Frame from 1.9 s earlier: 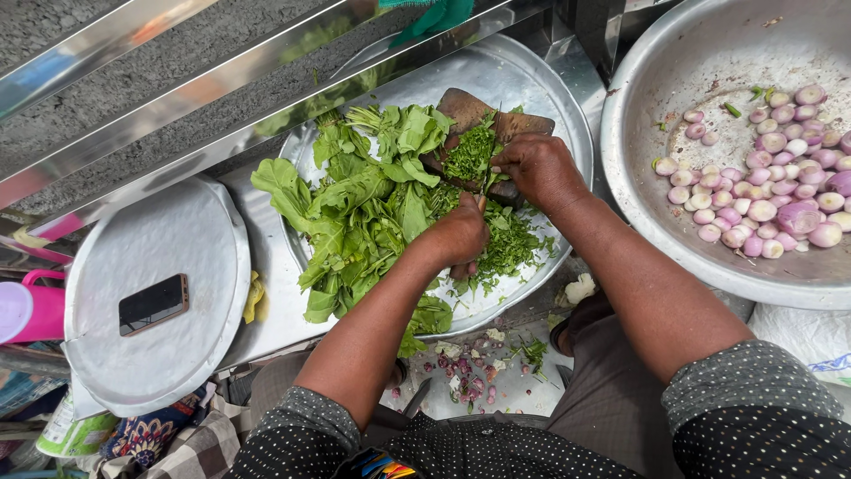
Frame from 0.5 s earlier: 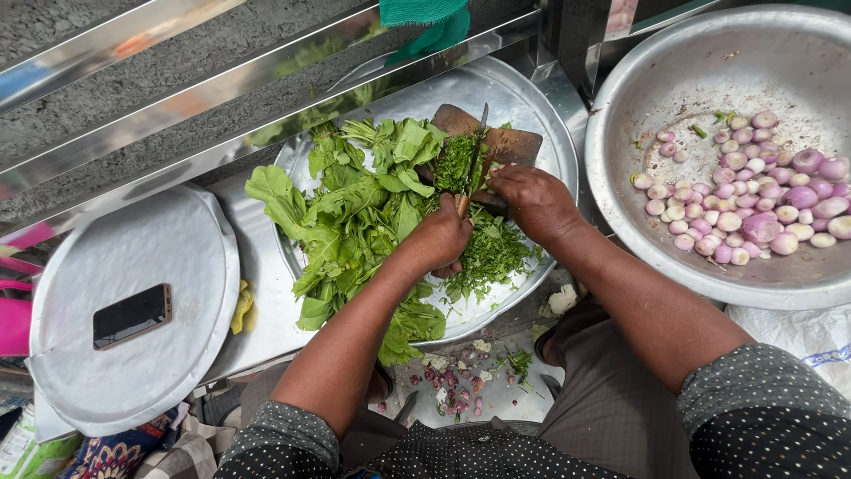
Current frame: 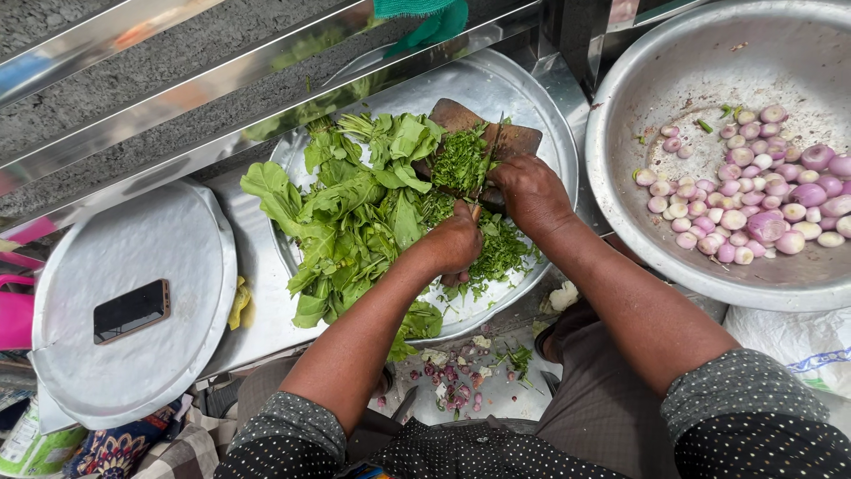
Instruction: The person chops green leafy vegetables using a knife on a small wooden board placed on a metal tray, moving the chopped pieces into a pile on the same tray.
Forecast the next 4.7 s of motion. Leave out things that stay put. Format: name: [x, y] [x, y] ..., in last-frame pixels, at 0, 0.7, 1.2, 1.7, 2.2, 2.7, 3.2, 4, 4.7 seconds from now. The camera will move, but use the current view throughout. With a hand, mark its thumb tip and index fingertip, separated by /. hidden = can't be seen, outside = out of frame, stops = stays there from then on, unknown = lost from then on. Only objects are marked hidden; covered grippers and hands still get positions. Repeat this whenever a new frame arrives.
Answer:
knife with wooden handle: [483, 184] [492, 185] [303, 225] [272, 295] [380, 270] [441, 195] [450, 197] [488, 222] [533, 258]
bunch of leafy greens: [396, 146] [396, 146] [391, 161] [398, 126] [540, 199] [574, 273] [571, 264] [529, 266] [532, 282]
left hand: [477, 235]/[461, 217] [486, 233]/[469, 219] [343, 278]/[338, 278] [310, 331]/[307, 333] [392, 330]/[384, 322] [449, 240]/[431, 231] [451, 234]/[431, 221] [487, 282]/[468, 267] [528, 325]/[508, 306]
right hand: [504, 184]/[493, 176] [503, 183]/[497, 179] [376, 123]/[377, 121] [382, 124]/[381, 86] [551, 181]/[516, 159] [593, 247]/[567, 232] [589, 241]/[569, 223] [558, 240]/[533, 230] [539, 262]/[523, 241]

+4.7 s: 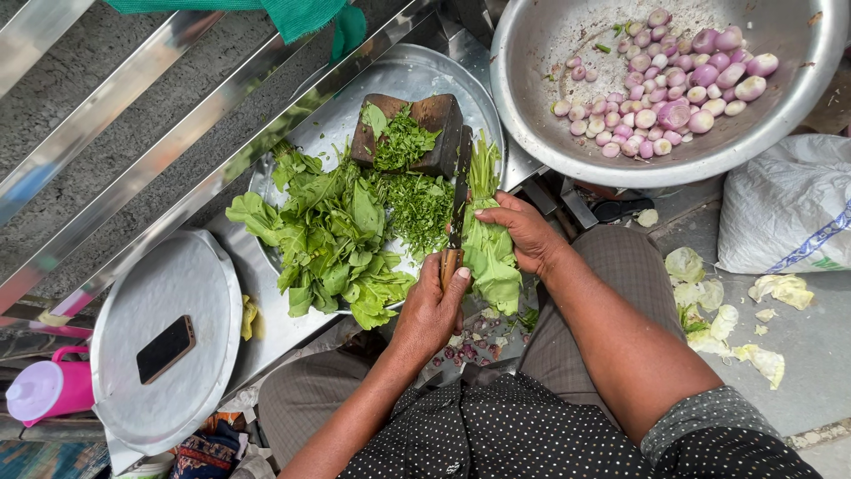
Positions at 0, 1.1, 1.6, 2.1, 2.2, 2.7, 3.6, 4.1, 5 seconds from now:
knife with wooden handle: [459, 210] [465, 215] [465, 217] [439, 212] [417, 194] [405, 207] stops
bunch of leafy greens: [487, 233] [479, 222] [479, 232] [485, 227] [483, 225] [476, 231] [457, 242] [499, 210] [514, 201]
left hand: [466, 270]/[455, 259] [463, 271]/[449, 261] [467, 267]/[445, 239] [452, 267]/[436, 256] [434, 256]/[418, 247] [417, 257]/[394, 230] [371, 168]/[366, 167] [425, 308]/[423, 292] [297, 145]/[296, 142]
right hand: [481, 213]/[466, 198] [490, 186]/[460, 190] [483, 196]/[457, 198] [502, 182]/[469, 184] [501, 181]/[466, 184] [459, 224]/[462, 200] [446, 252]/[445, 214] [475, 205]/[468, 181] [499, 190]/[479, 167]

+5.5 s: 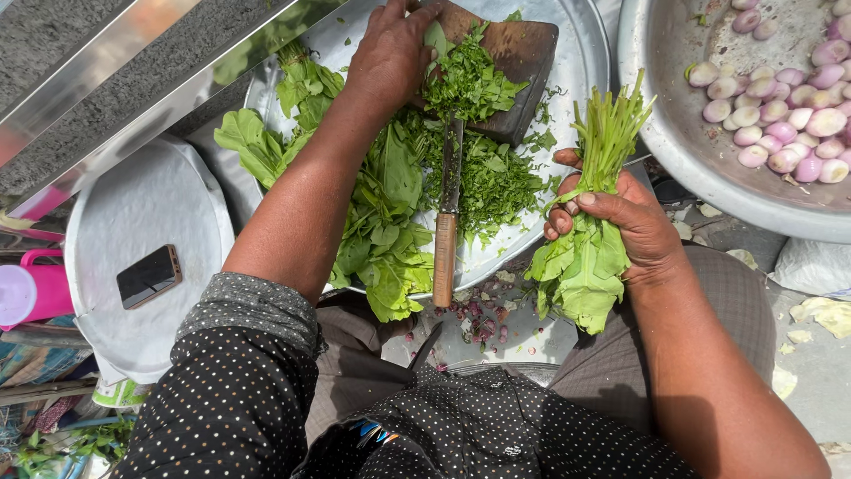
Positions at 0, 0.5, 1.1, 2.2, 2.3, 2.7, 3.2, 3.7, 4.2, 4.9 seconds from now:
knife with wooden handle: [449, 197] [449, 197] [449, 197] [440, 130] [457, 139] [448, 159] [456, 147] [495, 143] [455, 194] [428, 242]
bunch of leafy greens: [593, 213] [576, 213] [563, 238] [618, 214] [617, 213] [619, 211] [618, 215] [619, 214] [619, 206] [607, 238]
heap of chopped greens: [471, 82] [471, 82] [471, 82] [476, 83] [487, 81] [507, 86] [504, 75] [539, 98] [551, 149] [551, 149]
single green leaf: [436, 37] [521, 120] hidden hidden hidden hidden hidden hidden hidden hidden
left hand: [430, 51]/[433, 8] [496, 121]/[497, 116] [543, 228]/[545, 202] [444, 174]/[426, 169] [458, 183]/[438, 177] [455, 199]/[434, 187] [466, 190]/[451, 184] [487, 197]/[468, 187] [475, 247]/[441, 219] [446, 296]/[423, 274]
right hand: [588, 201]/[563, 157] [578, 184]/[554, 152] [553, 208]/[537, 187] [618, 169]/[597, 149] [619, 170]/[598, 149] [623, 170]/[602, 148] [617, 173]/[596, 151] [618, 171]/[598, 150] [614, 170]/[600, 150] [594, 202]/[584, 184]

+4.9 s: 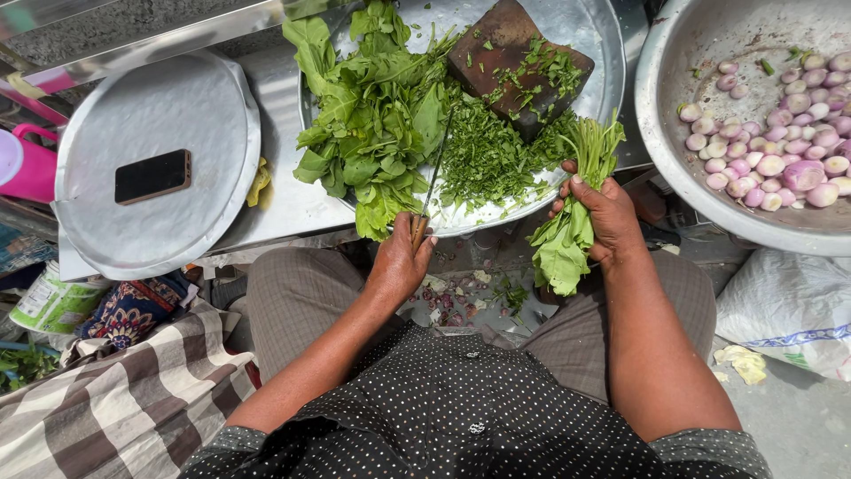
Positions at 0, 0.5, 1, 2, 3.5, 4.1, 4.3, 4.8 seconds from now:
knife with wooden handle: [432, 186] [411, 184] [399, 186] [380, 180] [406, 156] [429, 107] [437, 95] [444, 108]
bunch of leafy greens: [578, 210] [571, 209] [559, 201] [534, 77] [539, 98] [528, 100] [528, 96] [521, 100]
left hand: [434, 243]/[417, 221] [414, 234]/[396, 217] [409, 237]/[390, 223] [394, 231]/[379, 211] [430, 208]/[416, 191] [431, 165]/[417, 157] [438, 145]/[429, 151] [441, 147]/[432, 157]
right hand: [575, 177]/[567, 165] [562, 183]/[559, 170] [553, 177]/[552, 167] [507, 87]/[519, 58] [493, 112]/[495, 78] [477, 96]/[475, 87] [477, 93]/[475, 82] [470, 96]/[468, 86]

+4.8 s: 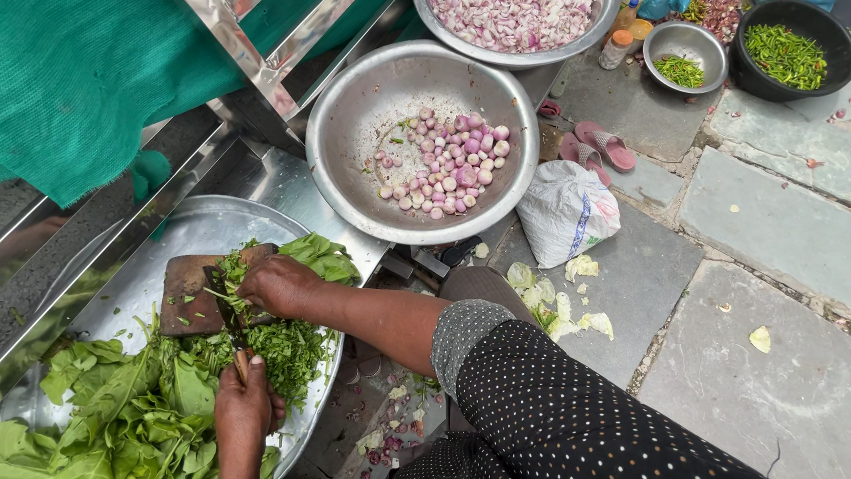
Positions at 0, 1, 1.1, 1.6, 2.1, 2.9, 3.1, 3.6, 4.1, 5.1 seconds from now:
knife with wooden handle: [233, 330] [216, 279] [232, 283] [251, 302] [238, 296] [207, 276] [224, 273] [196, 267] [160, 275] [312, 363]
bunch of leafy greens: [290, 269] [300, 262] [302, 261] stops
left hand: [257, 359]/[260, 370] [238, 321]/[222, 324] [243, 324]/[227, 325] [265, 345]/[240, 340] [258, 326]/[246, 330] [238, 311]/[217, 316] [247, 314]/[223, 316] [241, 293]/[205, 293] [219, 290]/[193, 295] [338, 407]/[319, 408]
right hand: [247, 302]/[240, 296] [268, 292]/[257, 288] [269, 291]/[257, 287] [269, 295]/[257, 290] [274, 290]/[258, 284] [264, 294]/[255, 283] [263, 293]/[254, 284] [262, 295]/[249, 282] [261, 297]/[248, 278] [263, 293]/[256, 277]

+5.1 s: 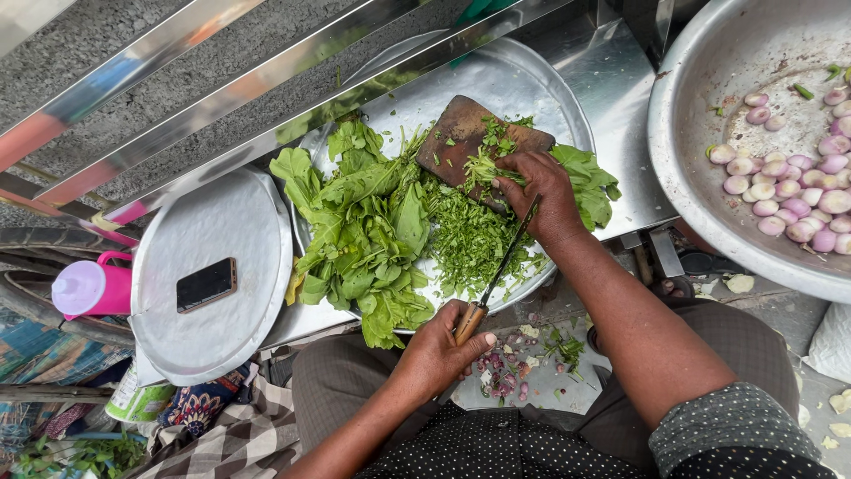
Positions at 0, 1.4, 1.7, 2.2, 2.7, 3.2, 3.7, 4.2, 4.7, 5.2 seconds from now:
knife with wooden handle: [495, 277] [481, 190] [480, 168] [492, 190] [491, 191] [496, 203] [499, 199] [504, 206] [481, 196] [475, 196]
bunch of leafy greens: [556, 181] [567, 178] [572, 183] [577, 180] [580, 178] [585, 181] [585, 188] [583, 187] [584, 187] [552, 184]
left hand: [492, 333]/[474, 315] [480, 228]/[472, 215] [476, 218]/[458, 198] [477, 234]/[469, 216] [484, 238]/[471, 219] [494, 244]/[484, 230] [493, 243]/[486, 230] [507, 244]/[503, 232] [483, 234]/[476, 220] [474, 237]/[466, 215]
right hand: [496, 181]/[500, 163] [509, 178]/[502, 170] [509, 177]/[506, 169] [509, 177]/[504, 171] [509, 175]/[506, 169] [511, 177]/[508, 174] [508, 178]/[507, 173] [506, 179]/[506, 173] [506, 187]/[505, 162] [557, 202]/[526, 154]

